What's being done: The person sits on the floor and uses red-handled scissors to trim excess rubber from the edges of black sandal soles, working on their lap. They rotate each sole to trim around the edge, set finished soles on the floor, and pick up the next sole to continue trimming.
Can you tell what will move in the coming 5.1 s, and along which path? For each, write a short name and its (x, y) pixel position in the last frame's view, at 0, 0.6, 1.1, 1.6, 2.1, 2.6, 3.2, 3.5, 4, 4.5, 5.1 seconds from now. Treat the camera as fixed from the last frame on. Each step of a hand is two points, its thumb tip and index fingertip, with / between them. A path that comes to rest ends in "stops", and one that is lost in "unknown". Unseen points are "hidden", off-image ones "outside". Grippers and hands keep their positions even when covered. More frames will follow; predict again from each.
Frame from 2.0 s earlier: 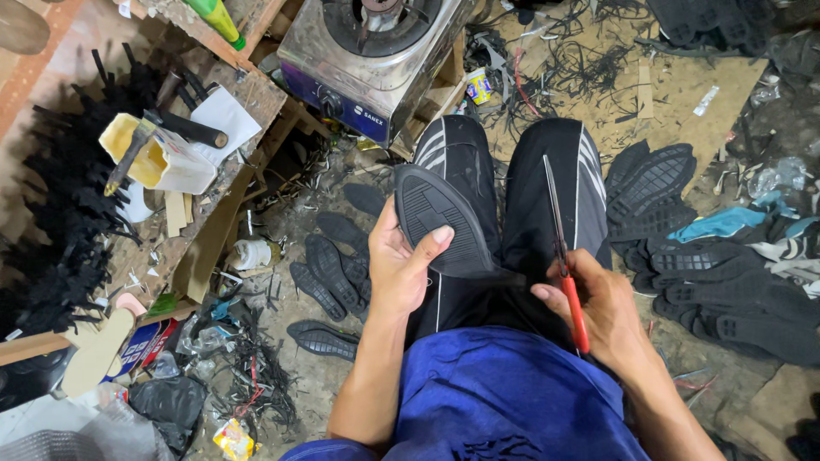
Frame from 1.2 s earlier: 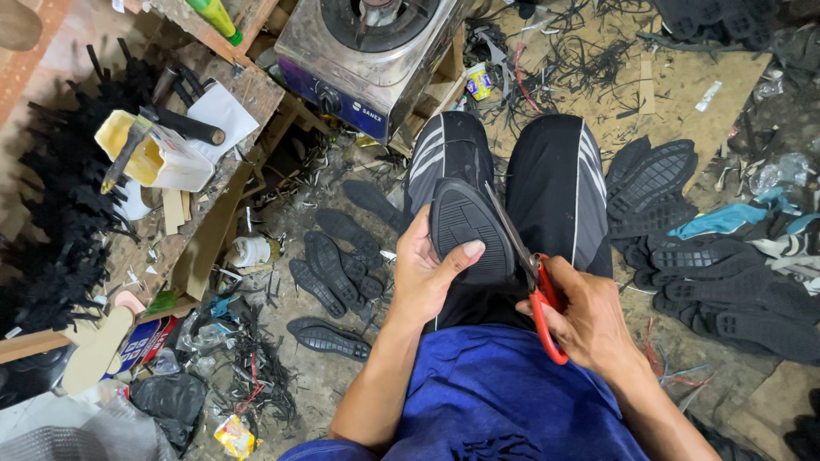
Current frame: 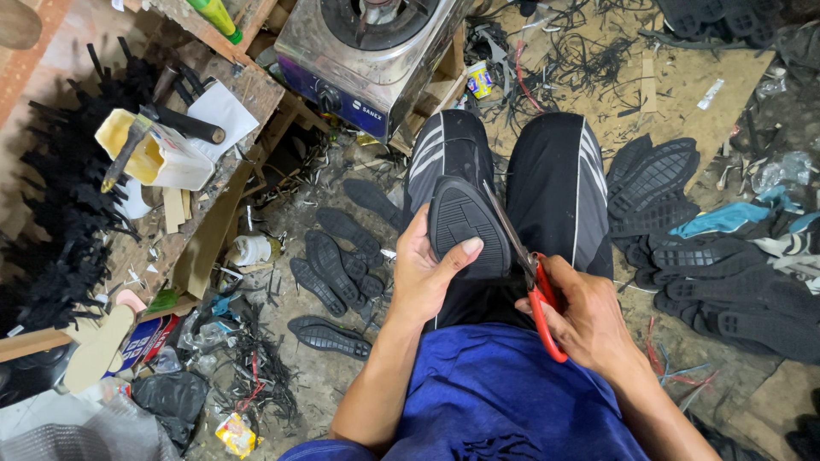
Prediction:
red-handled scissors: (530, 271) (530, 270) (530, 272) (527, 276) (513, 289) (506, 294) (512, 299) (508, 296) (508, 293) (508, 292) (497, 288)
black rubber sandal sole: (469, 230) (467, 229) (466, 232) (465, 241) (456, 260) (451, 267) (443, 269) (439, 265) (432, 263) (434, 275) (430, 293)
left hand: (478, 243)/(465, 203) (477, 241)/(466, 204) (477, 243)/(465, 203) (475, 249)/(462, 210) (462, 266)/(447, 225) (455, 276)/(439, 230) (437, 269)/(427, 232) (434, 261)/(421, 224) (428, 261)/(417, 223) (441, 277)/(435, 240) (439, 301)/(437, 263)
right hand: (518, 303)/(543, 281) (519, 302)/(544, 279) (517, 303)/(547, 289) (516, 308)/(540, 291) (503, 321)/(530, 303) (497, 329)/(526, 311) (495, 337)/(517, 307) (490, 332)/(521, 281) (484, 330)/(526, 298) (490, 328)/(523, 289) (482, 333)/(508, 267)

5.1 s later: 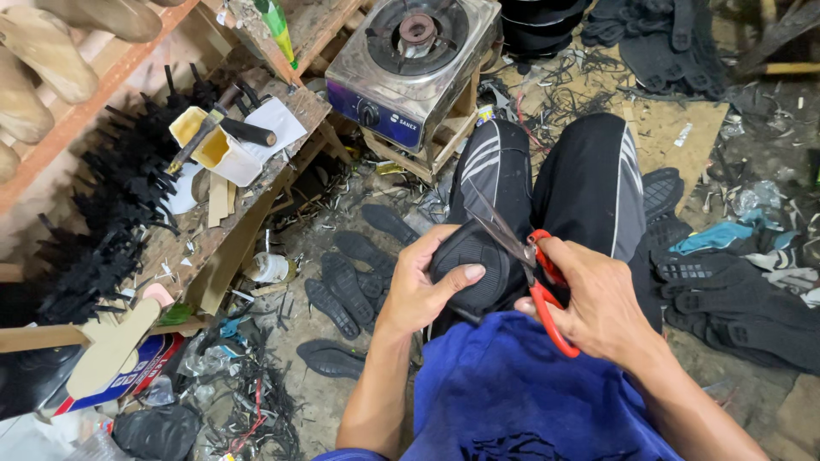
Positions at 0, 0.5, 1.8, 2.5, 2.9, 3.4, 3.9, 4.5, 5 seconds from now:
red-handled scissors: (530, 262) (545, 283) (550, 265) stops
black rubber sandal sole: (469, 265) (448, 262) (472, 205) (463, 206) (456, 200) (469, 208) (471, 210) (460, 199) (462, 199)
left hand: (479, 270)/(475, 238) (457, 276)/(461, 240) (487, 210)/(475, 182) (482, 222)/(467, 191) (483, 220)/(452, 176) (501, 236)/(474, 185) (490, 228)/(470, 187) (476, 224)/(462, 196) (481, 228)/(468, 198)
right hand: (518, 306)/(539, 244) (529, 327)/(563, 280) (544, 301)/(563, 263) (537, 301)/(562, 263) (543, 305)/(558, 267) (540, 295)/(572, 282) (546, 297)/(576, 286) (547, 294)/(576, 285) (542, 299)/(570, 279)

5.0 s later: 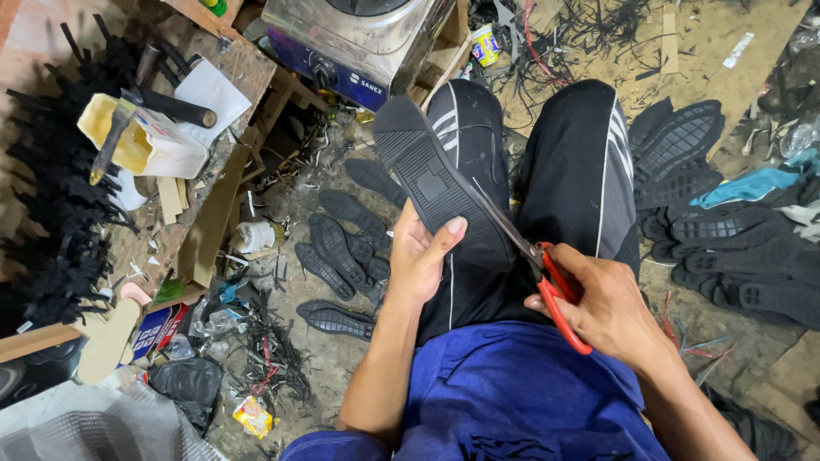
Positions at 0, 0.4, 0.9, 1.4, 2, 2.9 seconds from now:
red-handled scissors: (538, 261) (570, 224) (603, 186) (615, 174) (631, 160) (647, 154)
black rubber sandal sole: (439, 184) (423, 189) (450, 204) (439, 200) (450, 188) (466, 188)
left hand: (460, 222)/(448, 180) (465, 233)/(464, 208) (435, 210)/(418, 158) (419, 205)/(397, 180) (442, 196)/(413, 172) (451, 188)/(411, 170)
right hand: (526, 300)/(560, 274) (559, 250)/(565, 250) (605, 192)/(580, 214) (618, 181)/(590, 207) (641, 166)/(610, 196) (660, 160)/(631, 194)

